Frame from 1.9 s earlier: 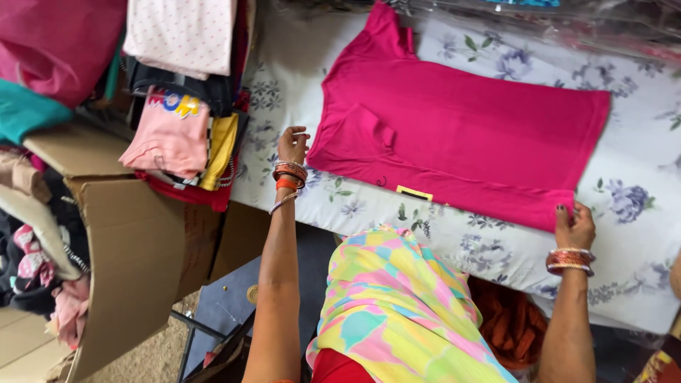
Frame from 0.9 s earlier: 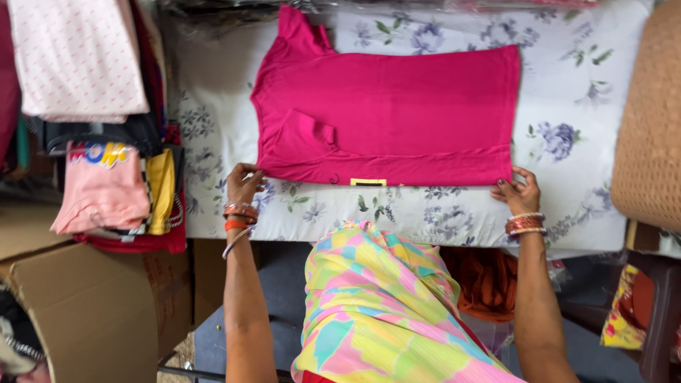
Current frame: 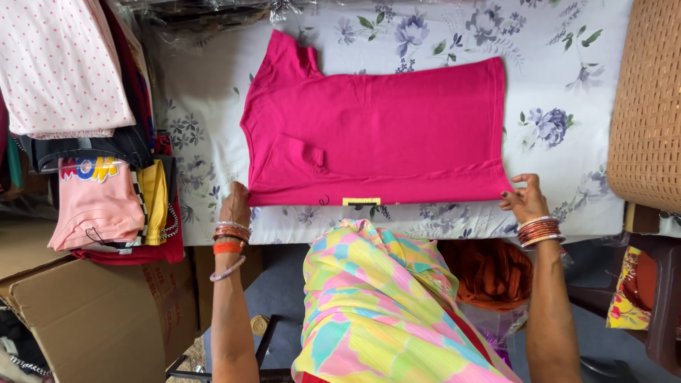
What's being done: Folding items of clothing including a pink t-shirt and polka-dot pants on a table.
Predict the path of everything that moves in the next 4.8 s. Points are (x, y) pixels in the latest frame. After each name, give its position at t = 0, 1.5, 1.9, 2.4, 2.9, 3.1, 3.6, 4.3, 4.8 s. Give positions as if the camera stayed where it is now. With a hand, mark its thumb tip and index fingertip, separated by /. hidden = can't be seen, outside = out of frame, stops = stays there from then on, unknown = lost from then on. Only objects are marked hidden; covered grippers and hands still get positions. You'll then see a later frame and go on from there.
left hand: (241, 194)/(242, 192) (296, 190)/(272, 172) (279, 215)/(256, 205) (253, 211)/(250, 211) (256, 198)/(248, 196) (271, 180)/(286, 182) (255, 178)/(287, 180) (258, 170)/(262, 181) (294, 187)/(283, 168)
right hand: (503, 192)/(515, 179) (423, 193)/(436, 163) (445, 185)/(460, 159) (440, 183)/(457, 155) (421, 174)/(431, 149) (362, 162)/(359, 146) (310, 164)/(312, 153) (320, 208)/(314, 206) (320, 215)/(304, 192)

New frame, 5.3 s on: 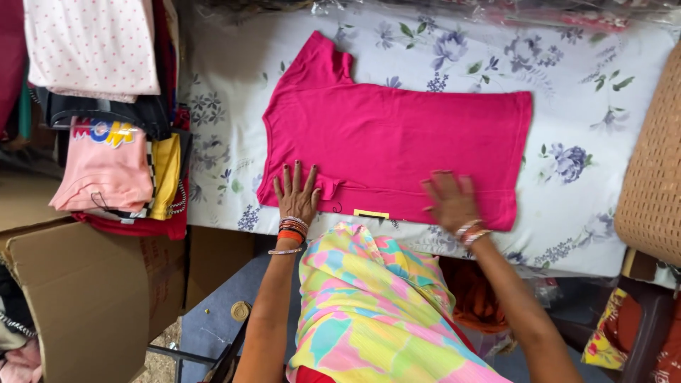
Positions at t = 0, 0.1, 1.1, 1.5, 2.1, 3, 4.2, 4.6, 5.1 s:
pink t-shirt: (392, 152) (392, 152) (396, 161) (397, 160) (392, 175) (389, 183) (401, 175) stops
left hand: (319, 187)/(314, 165) (320, 188)/(315, 166) (327, 81)/(312, 48) (330, 85)/(318, 68) (300, 149)/(297, 138) (273, 123)/(261, 116) (329, 139)/(327, 114) (308, 125)/(299, 102) (293, 175)/(290, 158)
right hand: (426, 206)/(426, 179) (464, 197)/(470, 171) (505, 126)/(514, 89) (506, 130)/(513, 106) (512, 167)/(515, 160) (505, 186)/(509, 177) (463, 162)/(484, 137) (512, 152)/(536, 131) (463, 179)/(481, 155)

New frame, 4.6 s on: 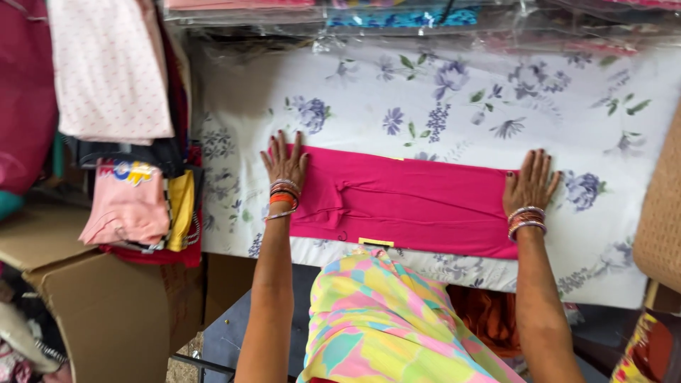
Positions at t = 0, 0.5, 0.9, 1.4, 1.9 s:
pink t-shirt: (402, 202) (402, 202) (385, 203) stops
left hand: (306, 152)/(297, 130) (293, 201)/(289, 185) (300, 225)/(299, 219) (293, 228)/(296, 214) (298, 226)/(293, 203)
right hand: (509, 172)/(533, 150) (460, 200)/(478, 175) (375, 223)/(368, 215) (330, 220)/(325, 216) (333, 230)/(329, 227)

